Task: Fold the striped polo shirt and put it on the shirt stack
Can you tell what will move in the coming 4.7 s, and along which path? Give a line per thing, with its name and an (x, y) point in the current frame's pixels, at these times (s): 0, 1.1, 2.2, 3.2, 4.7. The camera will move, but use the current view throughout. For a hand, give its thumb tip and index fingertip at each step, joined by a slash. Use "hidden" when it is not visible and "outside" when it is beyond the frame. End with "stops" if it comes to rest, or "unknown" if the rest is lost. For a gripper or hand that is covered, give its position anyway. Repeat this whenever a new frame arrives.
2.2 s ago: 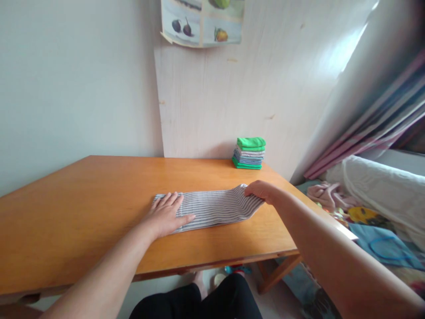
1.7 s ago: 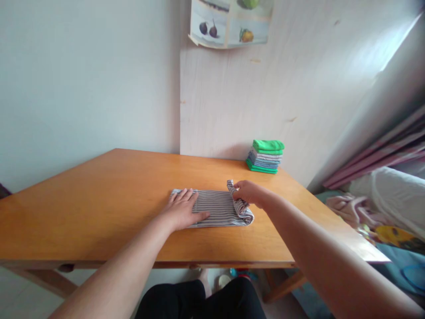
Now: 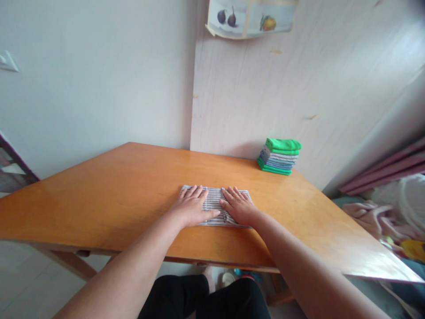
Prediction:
left hand: (217, 212)/(208, 191) (248, 242)/(241, 216) (243, 238)/(239, 212) (190, 219)/(195, 210) (203, 224)/(199, 209)
right hand: (222, 204)/(223, 191) (245, 216)/(243, 202) (228, 197)/(224, 193) (210, 197)/(211, 199) (202, 191)/(203, 193)

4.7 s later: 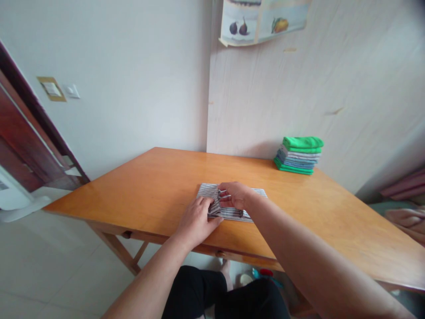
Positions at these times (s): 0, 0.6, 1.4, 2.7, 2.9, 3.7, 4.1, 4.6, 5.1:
grey and white striped polo shirt: (229, 206) (229, 205) (230, 203) (230, 205) (231, 203) (236, 204) (233, 203) (233, 204) (239, 203)
left hand: (220, 217)/(216, 204) (210, 205)/(212, 203) (219, 210)/(224, 199) (207, 203)/(211, 197) (199, 195)/(204, 191) (215, 192)/(219, 189) (231, 198)/(229, 188) (230, 200)/(227, 190) (240, 191)/(233, 183)
right hand: (218, 188)/(219, 190) (223, 186)/(223, 187) (224, 185)/(225, 176) (225, 189)/(222, 186) (224, 199)/(220, 191) (252, 187)/(247, 187) (235, 199)/(238, 188) (234, 202)/(237, 190) (262, 189)/(257, 189)

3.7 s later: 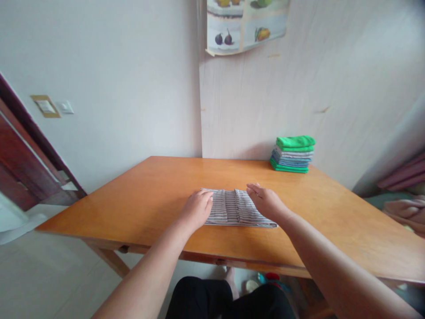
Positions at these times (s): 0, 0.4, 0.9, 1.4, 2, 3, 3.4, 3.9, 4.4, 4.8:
left hand: (211, 198)/(216, 194) (229, 202)/(226, 193) (228, 205)/(225, 194) (237, 195)/(230, 187) (254, 210)/(246, 198) (245, 201)/(239, 191) (224, 192)/(220, 184) (227, 204)/(225, 193) (215, 194)/(213, 188) (203, 201)/(201, 195)
right hand: (248, 190)/(243, 190) (232, 203)/(235, 191) (232, 206)/(235, 194) (258, 191)/(254, 191) (256, 207)/(255, 197) (250, 201)/(252, 192) (236, 196)/(238, 186) (233, 204)/(234, 193) (254, 193)/(252, 191) (270, 205)/(272, 212)

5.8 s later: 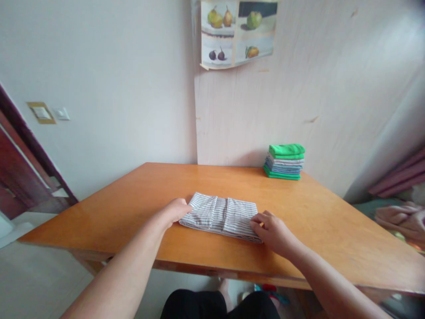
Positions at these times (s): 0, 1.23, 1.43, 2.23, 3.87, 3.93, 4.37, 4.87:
grey and white striped polo shirt: (222, 217) (220, 220) (221, 221) (224, 220) (232, 220) (231, 219) (232, 219) (226, 221)
left hand: (191, 213)/(186, 214) (192, 194)/(185, 193) unknown
right hand: (253, 223)/(253, 229) (196, 196)/(191, 196) (199, 194)/(193, 196) (234, 212)/(224, 212) (237, 247)/(227, 236) (235, 248)/(226, 235) (262, 229)/(253, 215) (263, 245)/(251, 227)

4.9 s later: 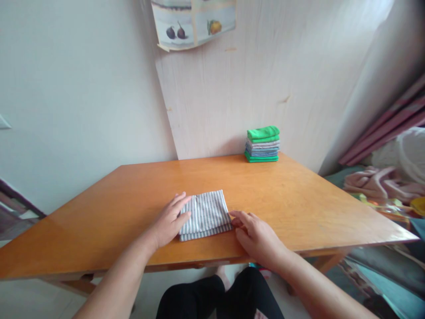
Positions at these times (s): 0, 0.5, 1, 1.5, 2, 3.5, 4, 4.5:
left hand: (189, 210)/(191, 198) (211, 227)/(215, 217) (202, 216)/(206, 208) (208, 228)/(215, 217) (209, 230)/(218, 220) (178, 235)/(178, 224) (184, 239)/(181, 220) (185, 240)/(184, 221)
right hand: (243, 230)/(231, 215) (239, 214)/(233, 209) (227, 210)/(218, 196) (222, 197)/(219, 199) (224, 196)/(220, 199) (212, 232)/(205, 228) (213, 224)/(206, 228) (216, 228)/(210, 235)

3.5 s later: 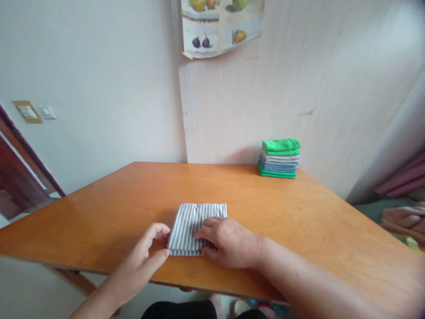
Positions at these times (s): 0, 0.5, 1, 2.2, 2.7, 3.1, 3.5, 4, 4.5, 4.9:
left hand: (167, 247)/(170, 234) (173, 252)/(174, 229) (173, 255)/(176, 231) (183, 220)/(181, 223) (183, 219)/(181, 225) (183, 216)/(184, 221) (183, 217)/(186, 219) (184, 217)/(185, 216) (182, 202)/(187, 198) (196, 220)/(197, 204)
right hand: (204, 252)/(198, 245) (207, 243)/(199, 246) (209, 248)/(202, 255) (213, 247)/(211, 245) (216, 246)/(203, 236) (215, 247)/(197, 243) (213, 249)/(195, 245) (214, 256)/(189, 248) (209, 259)/(188, 249) (213, 225)/(205, 219)

